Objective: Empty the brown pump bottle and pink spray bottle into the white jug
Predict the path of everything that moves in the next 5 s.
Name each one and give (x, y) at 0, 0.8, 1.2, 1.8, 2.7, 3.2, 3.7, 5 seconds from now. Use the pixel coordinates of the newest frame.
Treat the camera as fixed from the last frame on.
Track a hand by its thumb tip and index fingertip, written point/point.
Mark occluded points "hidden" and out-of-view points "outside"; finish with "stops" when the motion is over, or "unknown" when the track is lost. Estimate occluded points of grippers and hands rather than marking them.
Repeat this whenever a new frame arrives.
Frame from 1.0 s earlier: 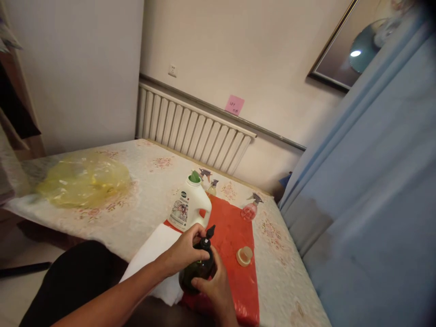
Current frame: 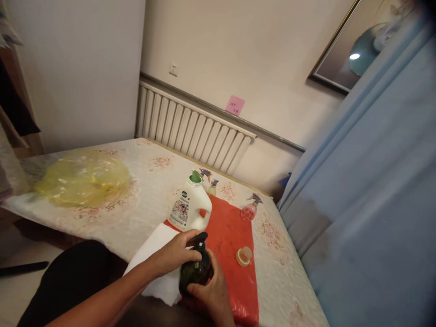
dark brown round bottle: (195, 274) (195, 272) (196, 269) (219, 209) (208, 180) (208, 178) (207, 176) (200, 172)
black pump head with white tube: (199, 230) (196, 212) (179, 201) (164, 234) (161, 233) stops
right hand: (192, 288)/(202, 250) (191, 288)/(201, 251) (194, 287)/(204, 249) (215, 217)/(219, 200) (211, 185)/(211, 174) (214, 182)/(211, 172) (214, 179)/(209, 168) (207, 172)/(199, 162)

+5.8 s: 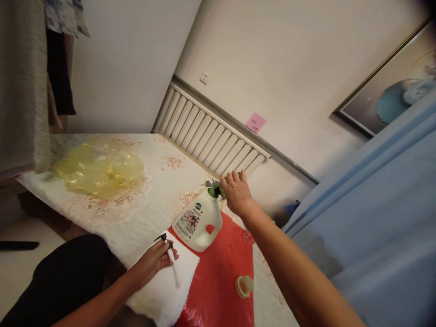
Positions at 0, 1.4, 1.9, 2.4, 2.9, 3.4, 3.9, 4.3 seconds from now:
dark brown round bottle: (221, 190) (230, 276) (228, 285) (223, 289) (225, 288) (228, 282) (239, 240) (226, 214)
black pump head with white tube: (167, 243) (215, 217) (221, 244) (218, 243) (222, 244) (226, 245) (242, 222) (226, 202)
left hand: (172, 241)/(172, 244) (223, 226)/(220, 212) (223, 256)/(227, 244) (223, 256)/(225, 242) (227, 255)/(227, 242) (225, 249)/(225, 235) (177, 246)/(176, 246) (176, 249)/(175, 245)
right hand: (228, 191)/(222, 178) (216, 287)/(228, 252) (212, 289)/(222, 256) (208, 290)/(217, 258) (209, 290)/(218, 260) (212, 286)/(221, 259) (230, 242)/(238, 232) (217, 219)/(225, 210)

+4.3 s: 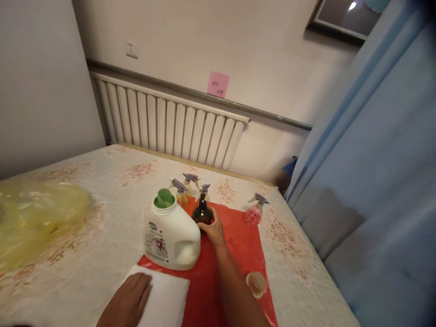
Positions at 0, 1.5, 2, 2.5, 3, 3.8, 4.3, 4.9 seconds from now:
dark brown round bottle: (202, 216) (194, 211) stops
pink translucent spray bottle: (253, 215) (254, 213) (267, 212) (276, 210) (210, 313) outside outside outside
grey spray trigger head with tube: (260, 199) (261, 199) (274, 197) (292, 190) (225, 283) outside outside (155, 326)
left hand: (151, 288)/(152, 279) (147, 293)/(149, 281) (148, 292)/(150, 282) (149, 286)/(152, 281) (180, 299)/(187, 278) outside outside outside/(173, 315)
right hand: (198, 223)/(206, 208) (254, 209)/(258, 208) (264, 208)/(271, 210) (271, 210)/(283, 202) outside/(216, 280) outside outside outside/(184, 322)

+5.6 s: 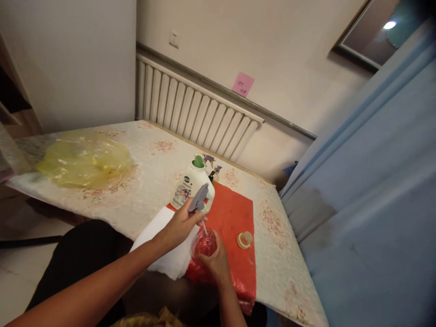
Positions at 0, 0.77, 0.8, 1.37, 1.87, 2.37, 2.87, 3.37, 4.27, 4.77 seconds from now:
pink translucent spray bottle: (204, 245) (206, 247) (206, 247) (206, 246) (224, 205) (218, 171) (214, 168) (214, 166) (214, 164) (212, 162)
grey spray trigger head with tube: (199, 200) (195, 195) (192, 193) (162, 209) stops
left hand: (206, 212)/(205, 204) (204, 204)/(202, 199) (200, 202)/(199, 198) (166, 213)/(168, 212) (167, 216)/(170, 214) stops
right hand: (202, 255)/(211, 230) (203, 256)/(218, 233) (203, 257)/(218, 233) (201, 252)/(216, 238) (219, 210)/(231, 196) (221, 180)/(222, 165) (220, 175)/(218, 163) (224, 173)/(219, 162) (224, 168)/(219, 158) (224, 165)/(217, 154)

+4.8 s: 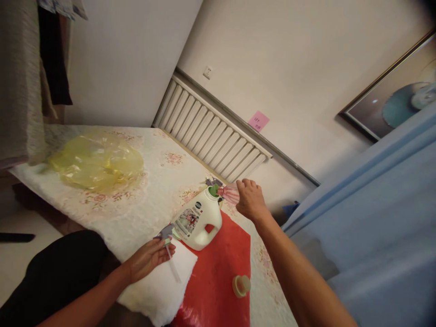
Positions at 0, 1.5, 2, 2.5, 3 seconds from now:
pink translucent spray bottle: (231, 193) (228, 192) (226, 245) (212, 285) (209, 296)
grey spray trigger head with tube: (166, 233) (166, 231) (186, 209) (209, 220) (220, 255)
left hand: (167, 240)/(170, 240) (170, 239)/(168, 240) (191, 219)/(191, 215) (216, 235)/(214, 224) (219, 271)/(224, 256)
right hand: (242, 199)/(236, 186) (239, 196)/(232, 179) (222, 255)/(234, 235) (207, 301)/(222, 269) (201, 308)/(217, 272)

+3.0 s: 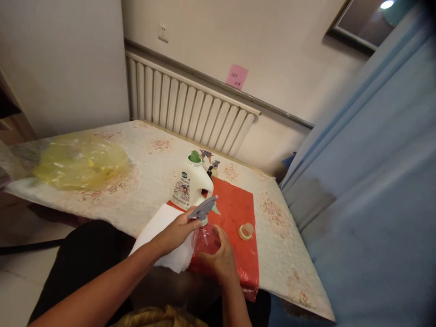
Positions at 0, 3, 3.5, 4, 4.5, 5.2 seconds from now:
pink translucent spray bottle: (206, 243) hidden (225, 218) (221, 198) (219, 186) (220, 186)
grey spray trigger head with tube: (204, 209) (205, 213) (233, 194) (227, 182) (223, 174) (225, 173)
left hand: (204, 220)/(209, 209) (205, 221)/(207, 208) (183, 218)/(184, 215) (179, 219)/(180, 217) (179, 220)/(180, 217) (181, 218)/(182, 218)

